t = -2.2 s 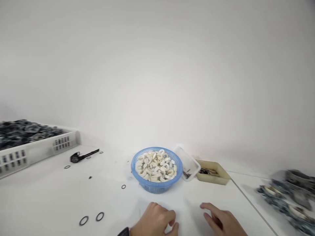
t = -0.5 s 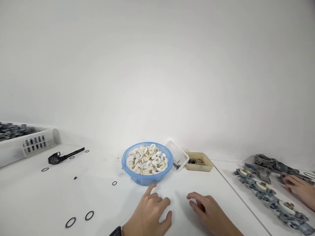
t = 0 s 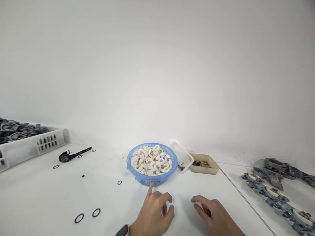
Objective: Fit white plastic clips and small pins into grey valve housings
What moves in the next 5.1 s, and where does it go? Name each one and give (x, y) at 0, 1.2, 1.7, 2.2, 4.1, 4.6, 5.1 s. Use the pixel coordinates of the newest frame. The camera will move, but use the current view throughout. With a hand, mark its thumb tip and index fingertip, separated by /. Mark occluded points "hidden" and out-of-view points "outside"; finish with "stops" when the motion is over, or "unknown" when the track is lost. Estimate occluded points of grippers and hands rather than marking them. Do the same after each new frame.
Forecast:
grey valve housing: hidden hidden hidden hidden (102, 161) (104, 161) (107, 190)
left hand: (168, 207)/(172, 205) (168, 207)/(172, 205) (168, 206)/(172, 205) (167, 206)/(172, 205) (103, 163)/(102, 156) (105, 163)/(105, 154) (101, 198)/(115, 180)

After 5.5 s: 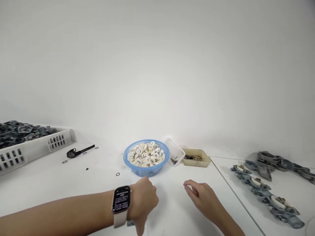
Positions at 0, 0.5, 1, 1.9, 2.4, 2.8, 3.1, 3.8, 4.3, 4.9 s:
grey valve housing: (132, 222) (158, 220) (160, 211) hidden hidden (159, 211) (158, 209) (158, 208) (158, 209) (162, 208)
white plastic clip: hidden hidden hidden hidden (155, 156) (156, 187) (155, 196) (157, 203) (157, 204) (161, 206)
left hand: (139, 228)/(142, 213) (167, 233)/(167, 211) (158, 235)/(171, 196) unknown
right hand: (187, 186)/(185, 192) (189, 186)/(187, 190) (188, 186)/(187, 188) (150, 155)/(151, 153) (154, 159)/(153, 154) (156, 188)/(158, 180) (159, 203)/(159, 195) (158, 209)/(167, 202) (174, 159)/(174, 159) (171, 161)/(173, 159)

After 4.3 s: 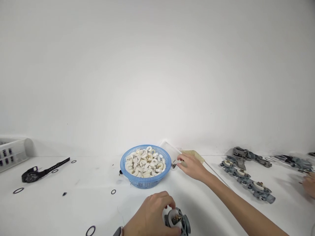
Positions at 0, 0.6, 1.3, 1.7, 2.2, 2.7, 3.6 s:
small metal pin: hidden hidden hidden (181, 196) (182, 213) (180, 211) (180, 208)
left hand: (178, 234)/(175, 213) outside/(178, 214) outside/(178, 216) (180, 235)/(177, 216) outside/(180, 218) (180, 232)/(178, 215) (180, 233)/(176, 216)
right hand: (179, 163)/(178, 163) (170, 166)/(172, 163) (170, 165)/(171, 165) (179, 191)/(177, 191) (181, 208)/(182, 208) (181, 208)/(181, 207) (188, 214)/(180, 210)

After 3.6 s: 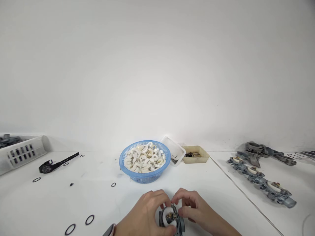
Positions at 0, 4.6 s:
grey valve housing: (171, 220) (284, 200)
white plastic clip: (169, 216) (286, 195)
left hand: (171, 231)/(169, 214) (161, 212)/(170, 212)
right hand: (181, 213)/(173, 209) (274, 192)/(278, 186)

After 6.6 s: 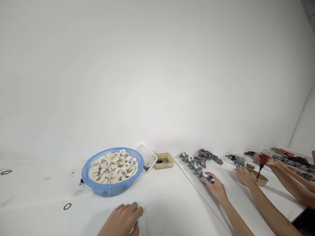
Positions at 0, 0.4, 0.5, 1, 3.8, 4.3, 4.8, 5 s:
left hand: (131, 224)/(139, 222) (129, 223)/(140, 220) (129, 225)/(140, 220) (130, 224)/(140, 221) (126, 218)/(134, 214) (129, 213)/(128, 213) (130, 218)/(133, 215) (129, 216)/(133, 213)
right hand: (203, 176)/(206, 174) (204, 177)/(209, 174) (205, 177)/(209, 176) (204, 176)/(208, 175) (194, 172)/(193, 169) unknown

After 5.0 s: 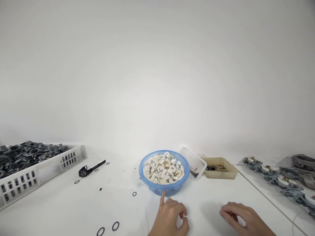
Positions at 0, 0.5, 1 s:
left hand: (182, 221)/(185, 219) (180, 216)/(183, 213) (181, 217)/(186, 214)

